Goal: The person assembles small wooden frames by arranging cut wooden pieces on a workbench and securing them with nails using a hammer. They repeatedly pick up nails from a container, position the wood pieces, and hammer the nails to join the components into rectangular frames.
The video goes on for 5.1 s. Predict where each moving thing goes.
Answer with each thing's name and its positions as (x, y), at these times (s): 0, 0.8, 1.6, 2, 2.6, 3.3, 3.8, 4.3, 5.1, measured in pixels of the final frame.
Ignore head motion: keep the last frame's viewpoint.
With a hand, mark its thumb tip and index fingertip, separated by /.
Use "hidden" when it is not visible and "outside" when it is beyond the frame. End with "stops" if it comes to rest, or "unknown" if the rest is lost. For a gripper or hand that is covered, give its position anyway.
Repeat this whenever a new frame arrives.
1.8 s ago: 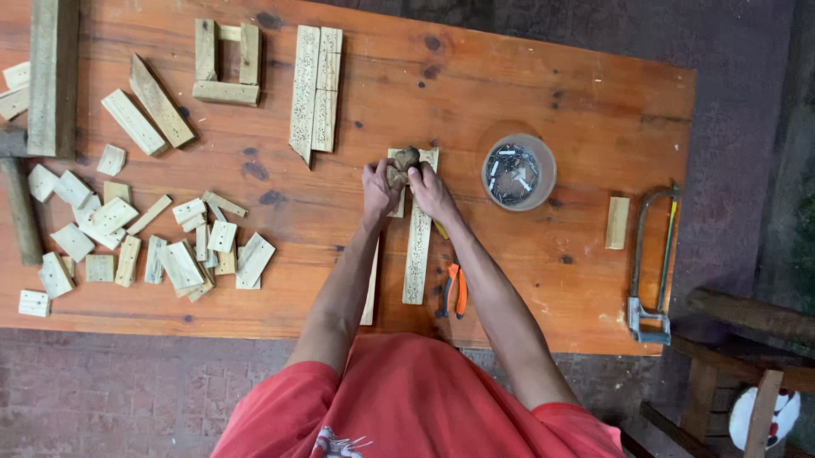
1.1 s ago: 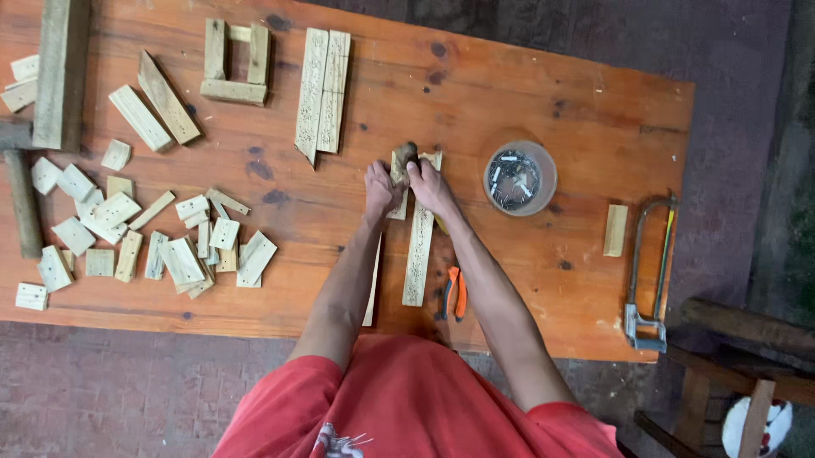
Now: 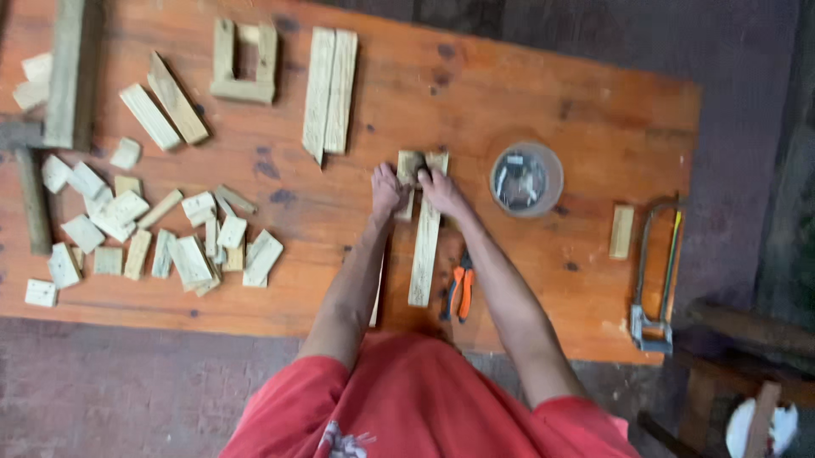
ball-peen hammer with yellow handle: (418, 172) (414, 177) (492, 250) (504, 266) (500, 270) (498, 276) stops
flat rectangular wooden block with holes: (191, 261) (191, 261) (191, 261) (191, 261) (191, 261) (191, 261) (191, 261) (191, 261) (175, 267)
left hand: (415, 187)/(394, 170) (414, 192)/(394, 178) (413, 190)/(391, 177) (400, 210)/(387, 200) (392, 268)/(386, 262) (394, 265)/(393, 260) (317, 271)/(318, 267) (159, 284)/(152, 270) (149, 261)/(153, 255)
right hand: (419, 168)/(426, 181) (411, 173)/(413, 183) (484, 257)/(497, 249) (495, 273)/(509, 266) (491, 277)/(508, 268) (452, 280)/(463, 271) (330, 282)/(339, 274) (188, 305)/(202, 272) (179, 291)/(177, 262)

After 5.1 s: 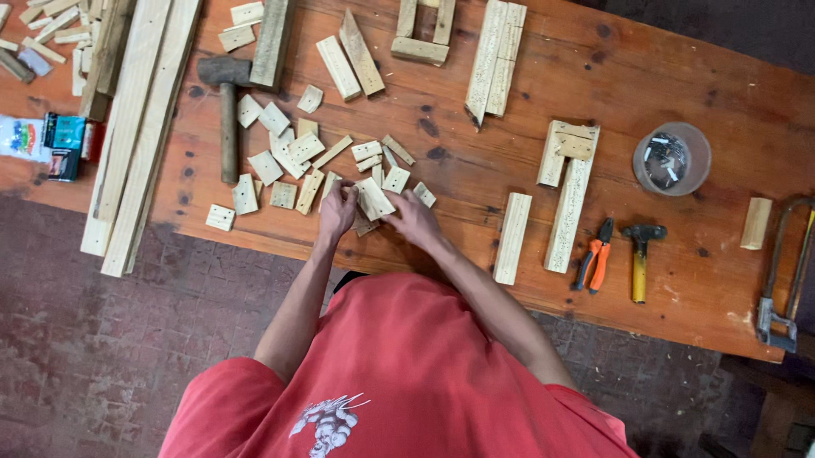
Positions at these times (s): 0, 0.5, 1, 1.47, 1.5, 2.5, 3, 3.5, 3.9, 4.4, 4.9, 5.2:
flat rectangular wooden block with holes: (373, 198) (497, 184) (582, 185) (584, 178) (581, 177) (591, 173) (585, 169) (589, 169) (591, 168) (596, 169) (610, 166) (610, 166)
left hand: (358, 189)/(354, 186) (475, 181)/(468, 180) (568, 203)/(563, 168) (589, 205)/(586, 187) (588, 205)/(587, 188) (559, 188)/(565, 158) (558, 180)/(558, 160) (558, 180)/(559, 159) (560, 180)/(563, 160) (561, 181)/(560, 157) (615, 178)/(613, 177) (620, 185)/(618, 189)
right hand: (384, 218)/(384, 192) (516, 197)/(515, 172) (600, 203)/(611, 163) (597, 183)/(598, 170) (596, 182)/(595, 168) (608, 190)/(611, 164) (593, 187)/(606, 161) (595, 183)/(612, 160) (595, 185)/(610, 160) (599, 188)/(619, 157) (642, 183)/(651, 174) (670, 177)/(673, 173)

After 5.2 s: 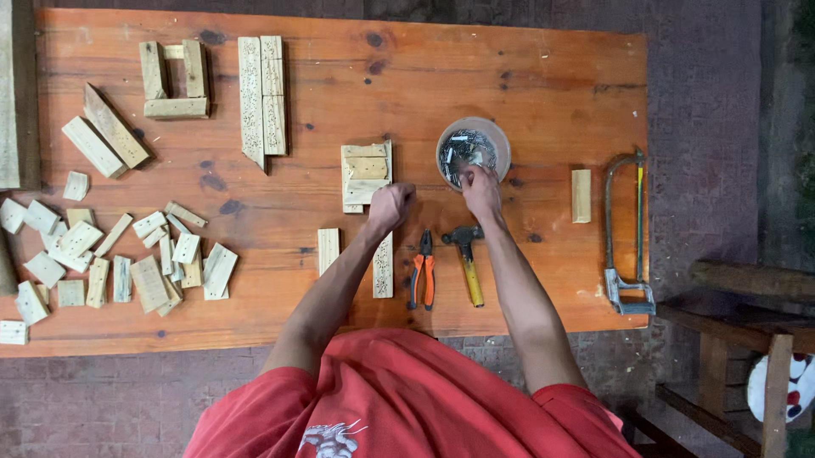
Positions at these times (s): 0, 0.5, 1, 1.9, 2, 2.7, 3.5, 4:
ball-peen hammer with yellow handle: (467, 257) (467, 257) (467, 257) (467, 257) (467, 257) (465, 243) (411, 198) (392, 193)
left hand: (409, 198)/(410, 203) (407, 199)/(411, 204) (404, 198)/(411, 203) (387, 186)/(386, 184) (385, 187)/(383, 184) stops
right hand: (460, 177)/(464, 172) (461, 168)/(460, 162) (460, 172)/(460, 170) (387, 190)/(387, 181) (389, 191)/(391, 181) (454, 250)/(475, 242) (412, 194)/(408, 203) (397, 191)/(400, 201)

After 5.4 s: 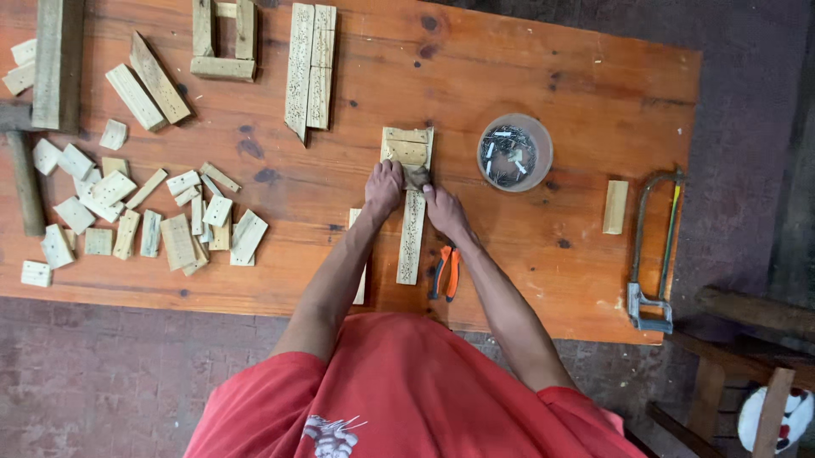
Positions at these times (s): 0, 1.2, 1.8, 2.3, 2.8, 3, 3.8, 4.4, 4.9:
ball-peen hammer with yellow handle: (422, 183) (486, 222) (495, 230) (501, 238) stops
small metal nail: hidden hidden hidden hidden hidden hidden hidden (438, 191) (418, 197)
left hand: (405, 185)/(397, 173) (404, 187)/(396, 177) (435, 206)/(431, 204) (443, 202)/(444, 205) (434, 207)/(436, 212) (430, 205)/(432, 211) (433, 196)/(437, 202) (437, 195)/(439, 190) (419, 202)/(418, 199)
right hand: (427, 182)/(428, 198) (477, 226)/(488, 225) (482, 236)/(493, 230) (523, 189)/(527, 186) (522, 175)/(526, 174) (523, 175)/(528, 176) (516, 169)/(515, 172) (441, 195)/(442, 186) (440, 202)/(443, 197)

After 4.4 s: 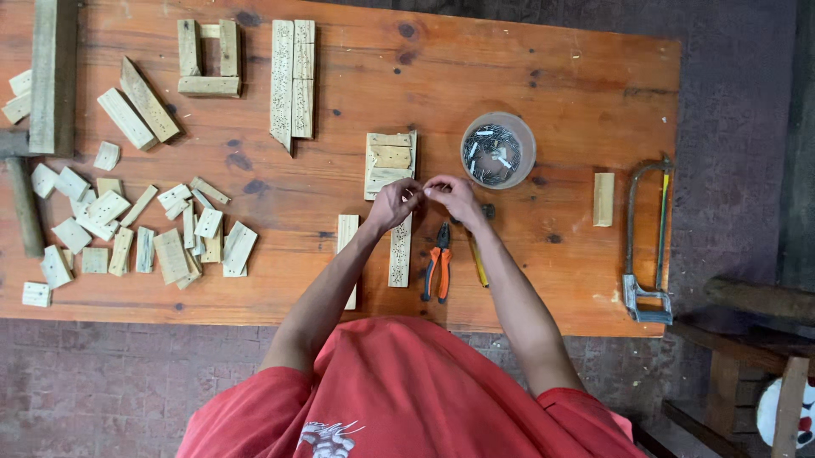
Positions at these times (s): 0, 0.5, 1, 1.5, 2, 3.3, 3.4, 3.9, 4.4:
ball-peen hammer with yellow handle: (478, 248) (478, 248) (469, 223) (458, 210) (394, 180) (380, 173) (380, 171) (385, 173) (375, 174)
small metal nail: (422, 190) (404, 197) (372, 179) (375, 177) (375, 178) (372, 178) (372, 177) (376, 176) hidden
left hand: (420, 194)/(422, 189) (405, 202)/(403, 199) (374, 182)/(374, 179) stops
right hand: (424, 193)/(425, 185) (425, 201)/(429, 197) (462, 236)/(484, 229) (455, 214)/(462, 218) (404, 181)/(402, 194) (391, 173)/(390, 187) (394, 170)/(393, 185) (398, 173)/(398, 189) (386, 172)/(389, 186)

